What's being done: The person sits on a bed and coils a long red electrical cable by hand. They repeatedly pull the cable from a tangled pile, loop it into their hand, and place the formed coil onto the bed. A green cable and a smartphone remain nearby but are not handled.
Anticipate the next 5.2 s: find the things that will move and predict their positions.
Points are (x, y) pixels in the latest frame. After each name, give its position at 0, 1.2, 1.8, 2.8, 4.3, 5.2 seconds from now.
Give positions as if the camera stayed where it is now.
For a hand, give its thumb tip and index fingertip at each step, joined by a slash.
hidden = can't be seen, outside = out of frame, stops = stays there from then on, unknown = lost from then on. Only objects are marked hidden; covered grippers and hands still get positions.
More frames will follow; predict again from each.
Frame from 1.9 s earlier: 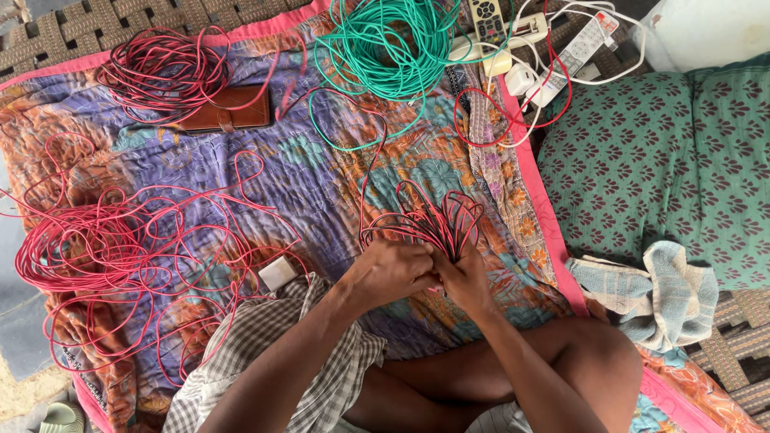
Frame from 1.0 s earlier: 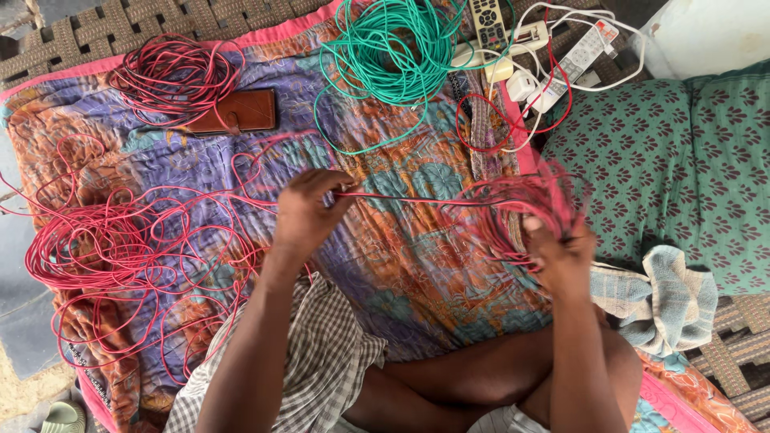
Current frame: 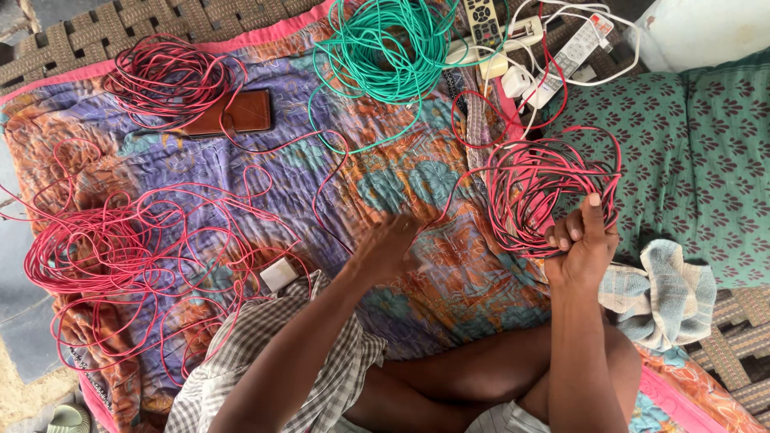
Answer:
red and black electrical cable: (551, 195) (439, 239) (561, 199) (471, 221) (561, 198) (622, 190)
left hand: (414, 263)/(419, 218) (438, 254)/(414, 242) (347, 208)/(342, 201) (443, 282)/(432, 276) (354, 212)/(350, 205) (321, 186)/(318, 179)
right hand: (598, 199)/(587, 224) (452, 234)/(446, 249) (591, 204)/(603, 214) (470, 224)/(473, 225) (586, 207)/(598, 218) (664, 200)/(656, 228)

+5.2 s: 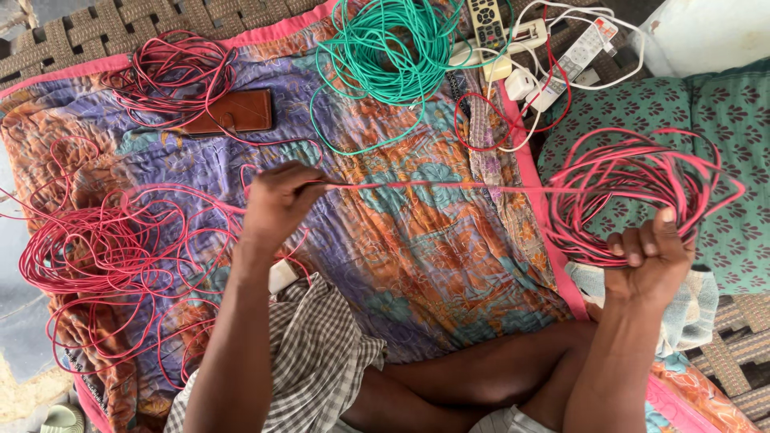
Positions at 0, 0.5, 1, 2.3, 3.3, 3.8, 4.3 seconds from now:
red and black electrical cable: (632, 196) (617, 198) (512, 209) (536, 217) (592, 201) (491, 228) (458, 239)
left hand: (328, 187)/(325, 179) (345, 213)/(345, 196) (425, 243)/(426, 245) (375, 207)/(373, 203) (336, 204)/(340, 196) (418, 240)/(417, 232) (420, 219)/(409, 218)
right hand: (672, 207)/(663, 234) (652, 207)/(644, 223) (519, 216)/(526, 221) (552, 217)/(567, 229) (616, 210)/(621, 222) (490, 230)/(495, 236) (467, 248)/(469, 236)

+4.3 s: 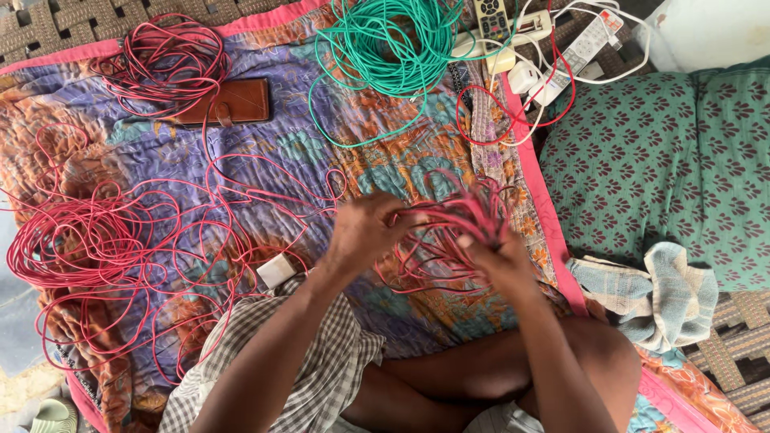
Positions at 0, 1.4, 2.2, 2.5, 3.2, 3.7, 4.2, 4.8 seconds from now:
red and black electrical cable: (455, 235) (541, 195) (500, 210) (456, 229) (563, 209) (597, 197) (459, 234) (452, 230)
left hand: (417, 214)/(406, 213) (372, 193)/(357, 192) (439, 268)/(441, 266) (449, 261)/(445, 248) (372, 194)/(359, 195) (362, 202)/(358, 199) (437, 252)/(429, 243) (449, 253)/(425, 251)
right hand: (464, 243)/(466, 231) (556, 202)/(563, 205) (488, 214)/(489, 226) (446, 238)/(448, 252) (575, 214)/(582, 217) (609, 208)/(624, 204) (456, 242)/(456, 249) (444, 248)/(447, 256)

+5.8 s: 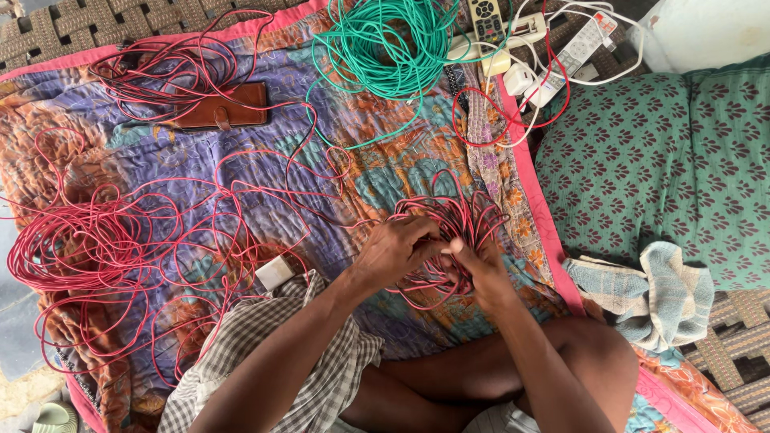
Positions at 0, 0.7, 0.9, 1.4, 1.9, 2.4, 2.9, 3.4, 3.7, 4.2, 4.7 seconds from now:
red and black electrical cable: (448, 241) (525, 225) (611, 195) (531, 204) (449, 240) (450, 247) (487, 230) (645, 202) (570, 214) (494, 217) (437, 249)
left hand: (448, 248)/(435, 238) (403, 211)/(406, 205) (381, 200)/(384, 193) (406, 260)/(412, 258) (445, 268)/(433, 247) (422, 259)/(414, 242) (414, 236)/(407, 223) (320, 181)/(318, 178) (343, 197)/(333, 218) (436, 280)/(423, 285) (439, 272)/(419, 246)
right hand: (454, 243)/(450, 243) (557, 221)/(563, 226) (640, 208)/(642, 218) (534, 211)/(550, 207) (440, 247)/(438, 243) (424, 268)/(441, 270) (489, 242)/(493, 225) (678, 219)/(686, 224) (574, 207)/(585, 213) (474, 220)/(480, 228) (431, 250)/(438, 272)

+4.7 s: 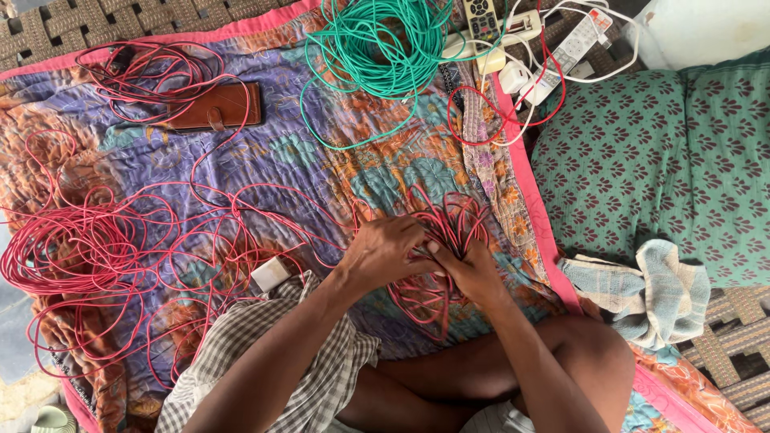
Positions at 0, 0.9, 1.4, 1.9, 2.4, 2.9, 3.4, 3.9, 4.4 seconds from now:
red and black electrical cable: (436, 247) (595, 198) (539, 205) (445, 235) (469, 229) (641, 197) (543, 206) (453, 242) (458, 248)
left hand: (437, 270)/(417, 244) (328, 188)/(328, 181) (375, 244)/(359, 257) (445, 266)/(436, 256) (416, 238)/(401, 231) (392, 223)/(387, 224) (407, 267)/(419, 267) (447, 265)/(437, 246) (421, 239)/(403, 229)
right hand: (430, 248)/(437, 270) (607, 203)/(624, 204) (537, 206)/(551, 203) (441, 241)/(441, 241) (453, 259)/(459, 235) (674, 204)/(680, 214) (540, 212)/(554, 207) (447, 248)/(447, 246) (464, 254)/(470, 223)

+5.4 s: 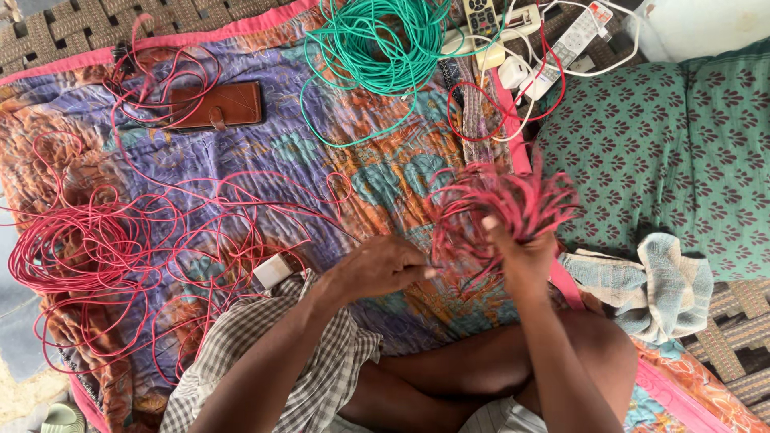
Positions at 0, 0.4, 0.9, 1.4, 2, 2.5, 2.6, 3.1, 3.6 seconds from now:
red and black electrical cable: (499, 219) (444, 234) (441, 238) (495, 228) (604, 193) (487, 223) (496, 218) (511, 230) (506, 210)
left hand: (429, 273)/(411, 275) (432, 271)/(433, 261) (437, 246)/(445, 237) (400, 220)/(400, 213) (346, 200)/(343, 207) (398, 231)/(399, 237) (349, 185)/(365, 184) (223, 156)/(224, 157) (362, 282)/(363, 285)
right hand: (489, 222)/(501, 212) (425, 272)/(433, 243) (440, 260)/(436, 250) (527, 224)/(534, 213) (616, 213)/(644, 199) (488, 224)/(494, 214) (495, 222)/(504, 210) (533, 223)/(541, 215) (542, 203)/(546, 204)

